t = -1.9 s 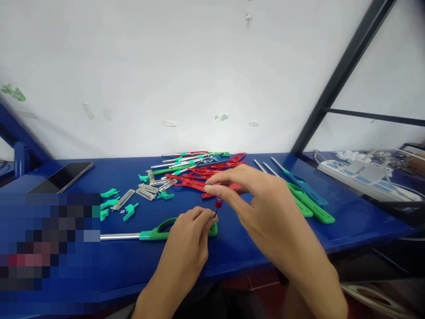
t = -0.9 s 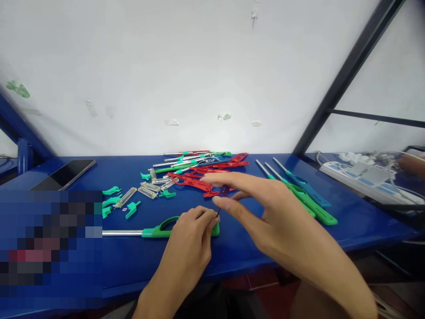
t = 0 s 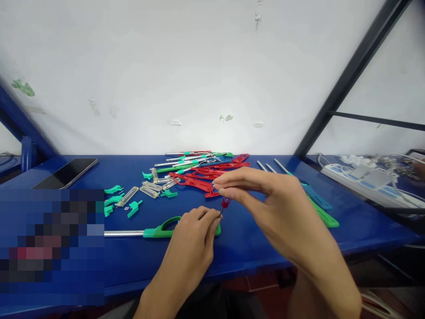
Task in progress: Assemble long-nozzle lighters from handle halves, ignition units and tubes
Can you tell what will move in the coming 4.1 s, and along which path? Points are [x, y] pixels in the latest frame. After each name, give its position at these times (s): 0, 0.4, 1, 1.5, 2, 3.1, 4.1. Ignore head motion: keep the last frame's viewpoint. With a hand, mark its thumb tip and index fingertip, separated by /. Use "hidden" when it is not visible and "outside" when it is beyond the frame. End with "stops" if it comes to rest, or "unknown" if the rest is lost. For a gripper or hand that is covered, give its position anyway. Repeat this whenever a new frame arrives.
small screwdriver with purple-red handle: [224, 205] [220, 205] [221, 206] [221, 204] [220, 206] [224, 205] [234, 196]
right hand: [224, 190]/[215, 192] [214, 189]/[209, 186] [214, 188]/[214, 189] [224, 188]/[206, 190] [209, 192]/[208, 186] [225, 191]/[217, 192] [228, 177]/[245, 182]

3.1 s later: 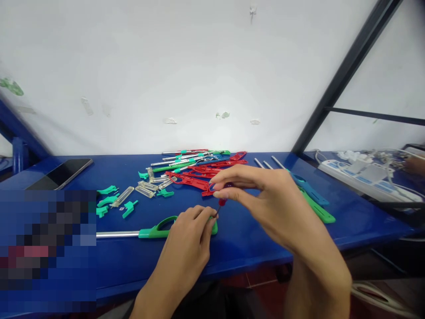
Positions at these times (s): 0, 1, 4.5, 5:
green long-nozzle lighter: [154, 233] [156, 232] [354, 199] [327, 185]
small screwdriver with purple-red handle: [222, 203] [231, 194] [227, 205] [227, 205]
right hand: [220, 190]/[212, 190] [222, 175]/[240, 180] [352, 198]/[348, 196] [330, 188]/[321, 189]

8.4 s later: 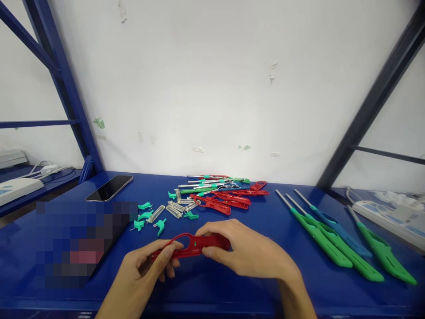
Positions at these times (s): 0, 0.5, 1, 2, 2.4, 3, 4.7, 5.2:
metal nozzle tube with green collar and wires: hidden hidden hidden hidden hidden hidden [216, 178] [227, 147]
left hand: [181, 242]/[182, 257] [180, 244]/[182, 256] [179, 242]/[182, 255] [181, 245]/[183, 265] [178, 242]/[180, 240] [181, 248]/[181, 237] [174, 253]/[182, 241] unknown
right hand: [206, 249]/[193, 243] [204, 254]/[199, 251] [197, 249]/[195, 248] [198, 243]/[197, 248] [196, 248]/[196, 249] [202, 260]/[194, 237] [213, 185]/[212, 178] [222, 151]/[224, 146]

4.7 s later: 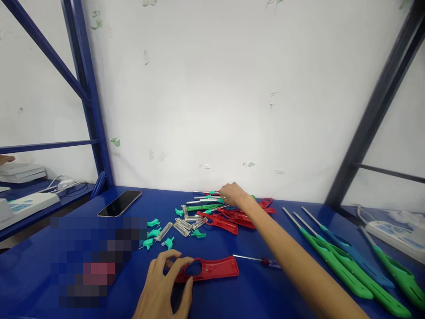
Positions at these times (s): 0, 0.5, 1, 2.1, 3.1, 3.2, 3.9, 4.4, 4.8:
red handle half: [207, 269] [212, 252] stops
metal nozzle tube with green collar and wires: [222, 194] [234, 164] [231, 167] [177, 260] [180, 278] [185, 286] [165, 269] [167, 271] [170, 279]
red handle half: [220, 222] [220, 222] [220, 222] [220, 222] [218, 221] [218, 221] [207, 224] [217, 282] [215, 287]
right hand: [220, 202]/[219, 194] [229, 168]/[231, 164] [229, 174]/[225, 172] [187, 249]/[183, 261] [220, 224]/[223, 219] [220, 224]/[223, 219] [211, 237]/[216, 234] [222, 287]/[222, 280] [223, 290]/[214, 278]

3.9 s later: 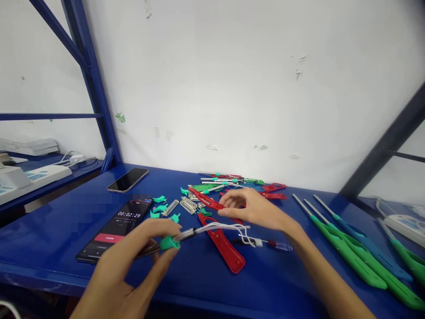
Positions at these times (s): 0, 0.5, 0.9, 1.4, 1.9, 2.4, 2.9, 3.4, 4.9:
metal nozzle tube with green collar and wires: [170, 243] [172, 246] [175, 252] [169, 255] [174, 257] [176, 254] [178, 257] [178, 257] [180, 261]
red handle half: [214, 204] [223, 258] [222, 263] [222, 264] [223, 264] [223, 264] [224, 266] [222, 265] [222, 274]
left hand: [177, 250]/[177, 234] [177, 247]/[181, 246] [179, 251]/[189, 247] [174, 252]/[185, 259] [170, 253]/[183, 268] [186, 256]/[204, 257] [187, 257]/[206, 259] [190, 257]/[204, 260] [199, 258]/[205, 269]
right hand: [218, 216]/[222, 215] [226, 263]/[226, 256] [228, 266]/[219, 254] [230, 270]/[221, 256] [231, 269]/[221, 257] [231, 269]/[221, 256] [229, 276]/[231, 270] [232, 266]/[228, 267] [231, 267]/[229, 271]

